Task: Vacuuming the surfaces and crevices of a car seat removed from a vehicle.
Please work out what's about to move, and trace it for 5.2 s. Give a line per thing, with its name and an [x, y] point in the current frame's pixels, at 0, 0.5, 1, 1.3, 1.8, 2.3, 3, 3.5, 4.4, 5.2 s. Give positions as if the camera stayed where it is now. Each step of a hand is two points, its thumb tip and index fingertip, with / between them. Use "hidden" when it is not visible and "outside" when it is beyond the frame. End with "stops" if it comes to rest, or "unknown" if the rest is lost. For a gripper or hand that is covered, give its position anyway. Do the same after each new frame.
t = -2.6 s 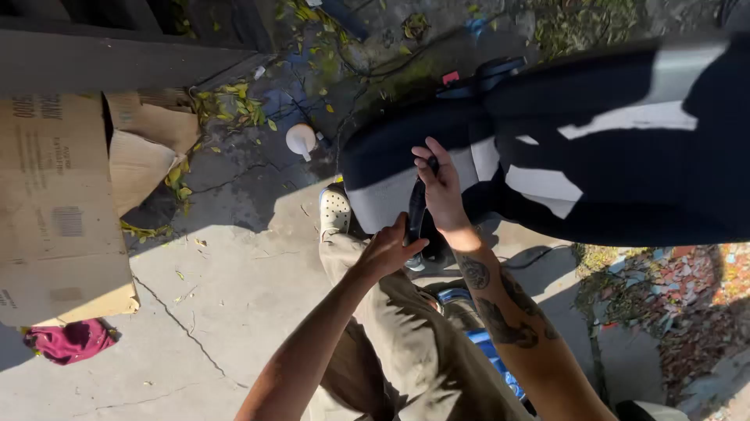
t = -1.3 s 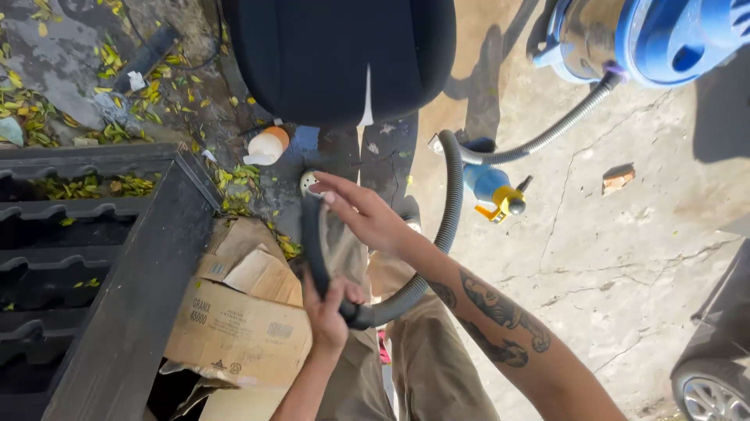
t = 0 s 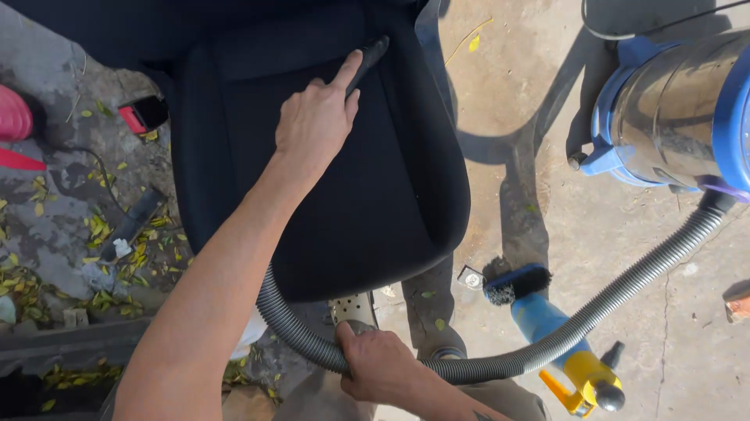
grey ribbed vacuum hose with black nozzle: [299, 339] [301, 368] [312, 342] [298, 316] [305, 314] [297, 298] [304, 304] [291, 309] [290, 295] [280, 302]
left hand: [351, 92]/[353, 50] [363, 109]/[363, 69] [348, 96]/[338, 51] [357, 125]/[359, 81] [360, 95]/[352, 47] [364, 117]/[358, 68] [372, 78]/[387, 31] [382, 94]/[404, 71] [374, 88]/[403, 36] [349, 94]/[374, 36]
right hand: [351, 373]/[351, 344] [356, 404]/[343, 361] [365, 336]/[352, 289] [372, 338]/[361, 286] [373, 340]/[363, 290] [369, 333]/[364, 288] [361, 333]/[361, 284] [346, 335]/[360, 290] [367, 344]/[363, 294] [372, 340]/[362, 292]

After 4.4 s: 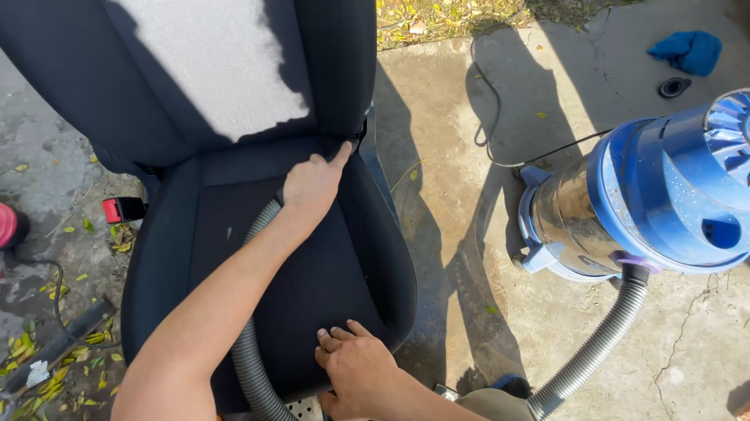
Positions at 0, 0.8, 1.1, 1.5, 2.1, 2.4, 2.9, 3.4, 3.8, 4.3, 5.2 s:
grey ribbed vacuum hose with black nozzle: [247, 357] [235, 367] [249, 374] [247, 378] [269, 357] [273, 364] [256, 399] [266, 365] [253, 380] [246, 394] [238, 380]
left hand: [326, 169]/[344, 137] [309, 176]/[325, 139] [299, 172]/[311, 135] [299, 167]/[302, 134] [297, 197]/[300, 161] [301, 214]/[305, 175] [303, 238]/[312, 199] [285, 210]/[286, 172] [280, 221]/[281, 181] [272, 252]/[275, 209] [260, 224]/[254, 183]
right hand: [327, 396]/[322, 348] [333, 397]/[321, 348] [331, 398]/[328, 349] [324, 389]/[327, 348] [339, 231]/[349, 198] [337, 227]/[349, 195] [336, 231]/[347, 199] [340, 224]/[350, 194] stops

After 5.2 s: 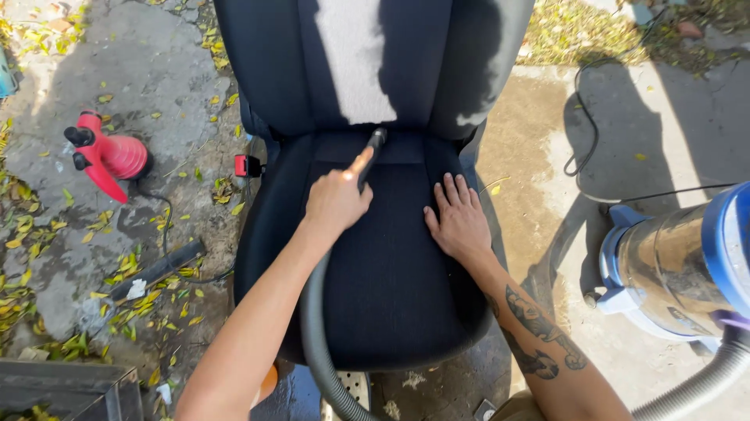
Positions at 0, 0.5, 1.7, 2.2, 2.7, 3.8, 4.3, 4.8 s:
grey ribbed vacuum hose with black nozzle: [312, 322] [320, 320] [295, 329] [306, 317] [286, 320] [283, 329] [283, 312] [289, 306]
left hand: [365, 189]/[368, 151] [359, 200]/[367, 164] [333, 195]/[342, 156] [328, 197]/[332, 160] [319, 188]/[324, 150] [318, 194]/[326, 157] [305, 204]/[309, 163] [320, 185]/[321, 147]

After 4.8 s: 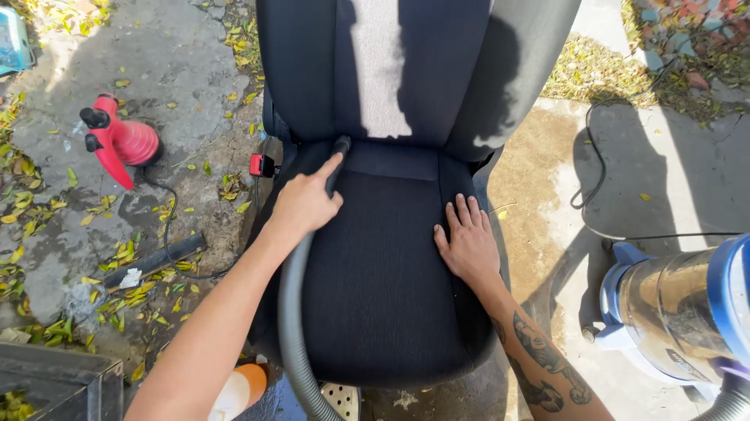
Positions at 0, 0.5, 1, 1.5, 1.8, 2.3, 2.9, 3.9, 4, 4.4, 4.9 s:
grey ribbed vacuum hose with black nozzle: [291, 316] [291, 323] [298, 323] [300, 318] [308, 312] [315, 321] [307, 324] [325, 318] [333, 314] [350, 305] [339, 315]
left hand: [335, 197]/[339, 160] [334, 216]/[343, 178] [350, 200]/[358, 161] [353, 205]/[362, 167] [367, 201]/[374, 162] [368, 215]/[377, 176] [365, 221]/[376, 181] [398, 215]/[412, 181] [402, 209]/[417, 176] [416, 197]/[432, 164] [417, 214]/[434, 180]

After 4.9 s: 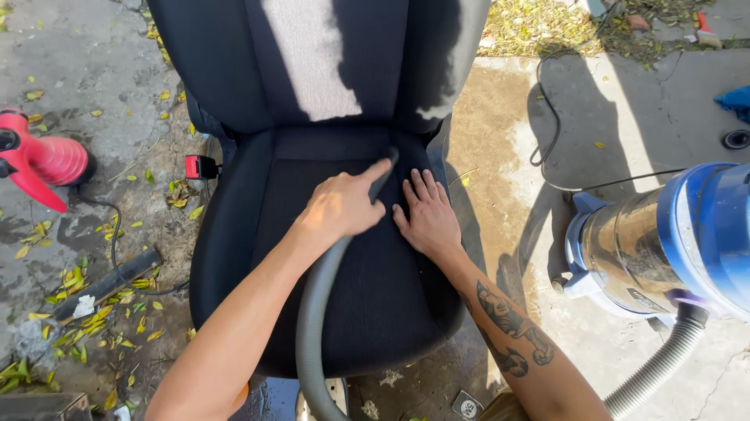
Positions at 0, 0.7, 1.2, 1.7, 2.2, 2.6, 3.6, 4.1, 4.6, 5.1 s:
grey ribbed vacuum hose with black nozzle: [309, 322] [252, 344] [235, 349] [253, 340] [232, 351] [224, 350] [200, 368] [216, 357] [232, 356] [258, 336]
left hand: [373, 204]/[387, 165] [281, 215]/[290, 173] [258, 215]/[269, 177] [267, 190]/[274, 152] [248, 211]/[258, 171] [230, 219]/[233, 180] [227, 202]/[253, 186] [253, 190]/[276, 176] [261, 198]/[280, 173] [264, 180]/[280, 150]

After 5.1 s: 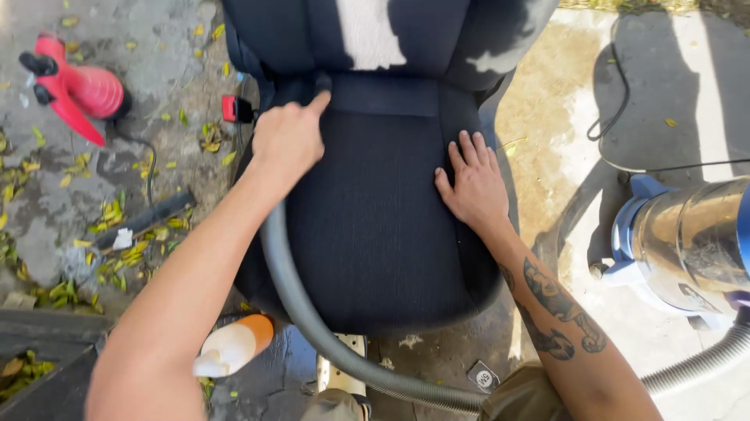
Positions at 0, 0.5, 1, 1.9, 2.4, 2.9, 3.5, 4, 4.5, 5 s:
grey ribbed vacuum hose with black nozzle: [289, 287] [267, 292] [271, 298] [277, 289] [262, 283] [274, 292] [263, 316] [283, 293] [280, 289] [265, 306]
left hand: [306, 129]/[324, 98] [301, 144]/[316, 106] [299, 159]/[320, 126] [312, 138]/[326, 106] [294, 132]/[316, 101] [299, 158]/[315, 123] [293, 177]/[313, 137] [308, 142]/[324, 110] [307, 136]/[325, 106] [298, 157]/[317, 125]

